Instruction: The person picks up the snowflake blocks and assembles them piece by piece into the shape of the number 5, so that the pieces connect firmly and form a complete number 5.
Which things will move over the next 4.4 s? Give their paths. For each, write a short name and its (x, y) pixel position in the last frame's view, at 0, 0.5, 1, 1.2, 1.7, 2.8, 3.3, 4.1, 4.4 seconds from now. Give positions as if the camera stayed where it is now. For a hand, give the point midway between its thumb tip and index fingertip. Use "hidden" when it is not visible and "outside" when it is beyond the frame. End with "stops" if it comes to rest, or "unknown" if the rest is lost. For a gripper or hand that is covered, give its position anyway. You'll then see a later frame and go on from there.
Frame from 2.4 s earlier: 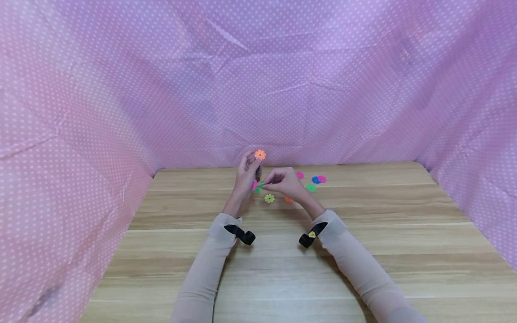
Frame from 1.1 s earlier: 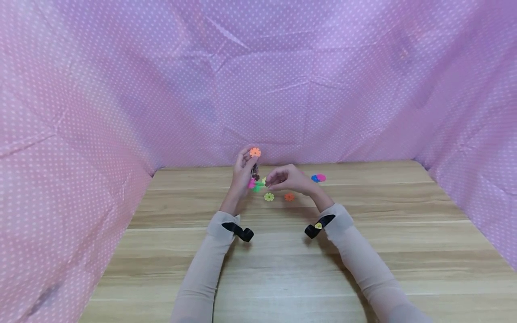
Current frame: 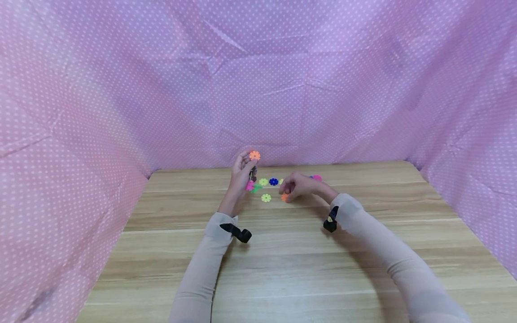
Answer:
multicolored snowflake block assembly: (253, 173) (253, 174) (253, 173) (253, 173) (250, 170) (252, 165) (253, 162) stops
orange snowflake block: (285, 196) (285, 197) (286, 197) (285, 196) (274, 185) (266, 178) (269, 176) (274, 171) (274, 171)
left hand: (252, 155) (252, 155) (252, 155) (252, 156) (247, 152) (249, 148) (254, 152) (266, 168) (267, 172)
right hand: (282, 199) (283, 200) (283, 200) (283, 199) (271, 184) (265, 178) (267, 175) (272, 171) (271, 171)

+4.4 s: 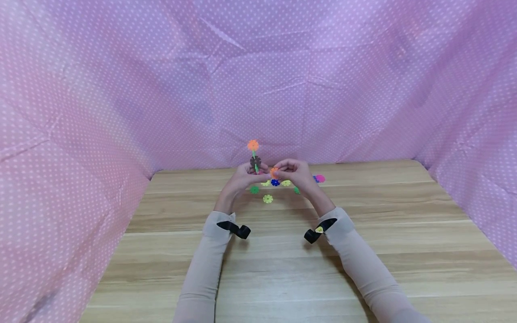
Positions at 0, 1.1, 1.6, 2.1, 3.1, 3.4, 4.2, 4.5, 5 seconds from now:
right hand: (272, 172) (272, 173) (272, 169) (271, 172) (302, 184) (307, 187) stops

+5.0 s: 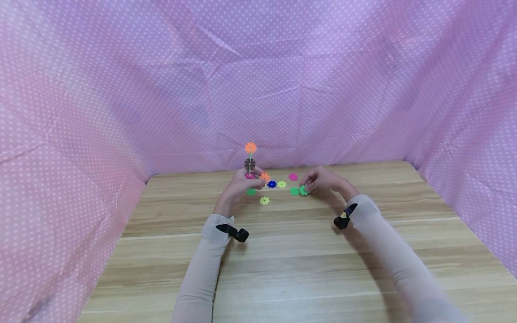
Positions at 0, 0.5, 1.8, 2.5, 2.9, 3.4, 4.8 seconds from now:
green snowflake block: (303, 190) (287, 183) (274, 178) (271, 177) stops
right hand: (303, 189) (288, 181) (274, 179) stops

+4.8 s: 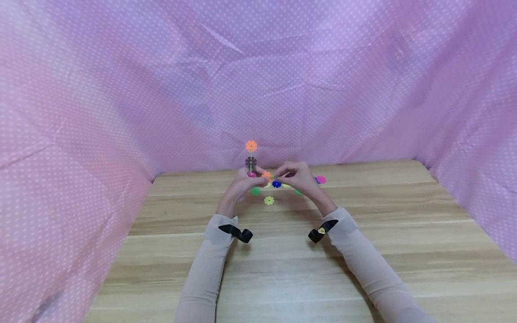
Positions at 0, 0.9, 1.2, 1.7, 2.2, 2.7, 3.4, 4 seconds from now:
green snowflake block: (298, 192) (298, 192) (298, 192) (298, 192) (299, 192) (298, 189) (290, 174) (286, 170)
right hand: (274, 178) (289, 183) (298, 186) (299, 191) (299, 193) (298, 191) (290, 174) (286, 171)

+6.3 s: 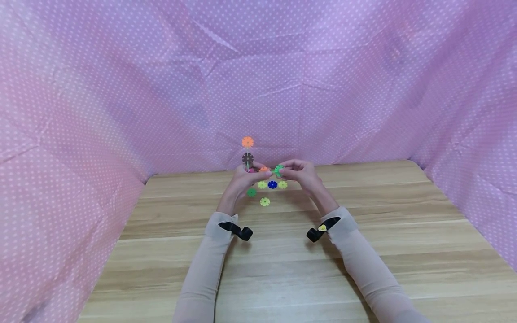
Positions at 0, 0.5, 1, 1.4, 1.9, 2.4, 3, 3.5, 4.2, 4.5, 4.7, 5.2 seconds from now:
multicolored snowflake block assembly: (247, 159) (248, 149) (246, 144) (247, 147) (250, 145) (236, 142) (234, 142) (235, 142) (235, 143) (236, 143) (237, 144) (247, 145)
orange snowflake block: (264, 170) (264, 164) (259, 163) (257, 166) (257, 166) (248, 162) (246, 162) (246, 162) (246, 163) (246, 163) (248, 164) (255, 167)
green snowflake block: (271, 171) (271, 166) (267, 166) (265, 169) (265, 169) (256, 165) (254, 165) (254, 165) (254, 165) (254, 166) (256, 166) (262, 171)
green snowflake block: (277, 170) (278, 166) (274, 166) (270, 169) (271, 172) (264, 166) (262, 167) (262, 167) (262, 167) (262, 168) (264, 168) (269, 173)
yellow snowflake block: (264, 202) (264, 202) (264, 202) (264, 202) (264, 202) (264, 202) (264, 202) (264, 202) (270, 202) (272, 202) (277, 200) (279, 183)
right hand: (278, 169) (278, 166) (274, 168) (272, 171) (273, 173) (272, 187) (265, 200) (262, 203) (268, 204) (271, 203) (273, 201) (279, 183)

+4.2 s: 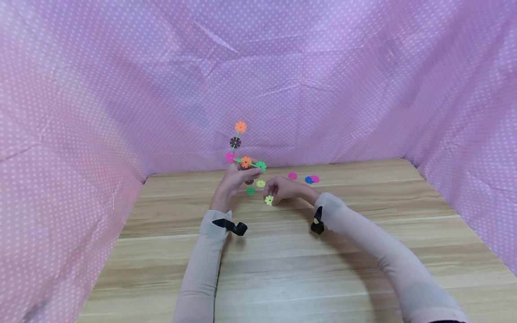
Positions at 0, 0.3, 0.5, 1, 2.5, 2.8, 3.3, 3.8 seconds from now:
multicolored snowflake block assembly: (235, 143) (235, 142) (237, 143) (247, 144) (253, 146) (256, 146) (263, 139) (267, 138)
orange snowflake block: (246, 161) (246, 162) (247, 163) (254, 166) (258, 167) (260, 167) (260, 160) (261, 157)
green snowflake block: (254, 164) (254, 165) (256, 165) (261, 169) (265, 172) (267, 172) (267, 167) (265, 166)
green snowflake block: (261, 166) (261, 166) (263, 167) (269, 172) (271, 175) (273, 176) (272, 174) (270, 171)
yellow snowflake block: (269, 200) (272, 200) (276, 198) (278, 182) (277, 169) (278, 170) (275, 168) (273, 169)
left hand: (256, 166) (257, 166) (258, 167) (265, 173) (268, 175) (269, 176) (268, 170) (265, 170)
right hand: (267, 202) (270, 201) (272, 199) (278, 181) (278, 167) (278, 168) (275, 167) (273, 168)

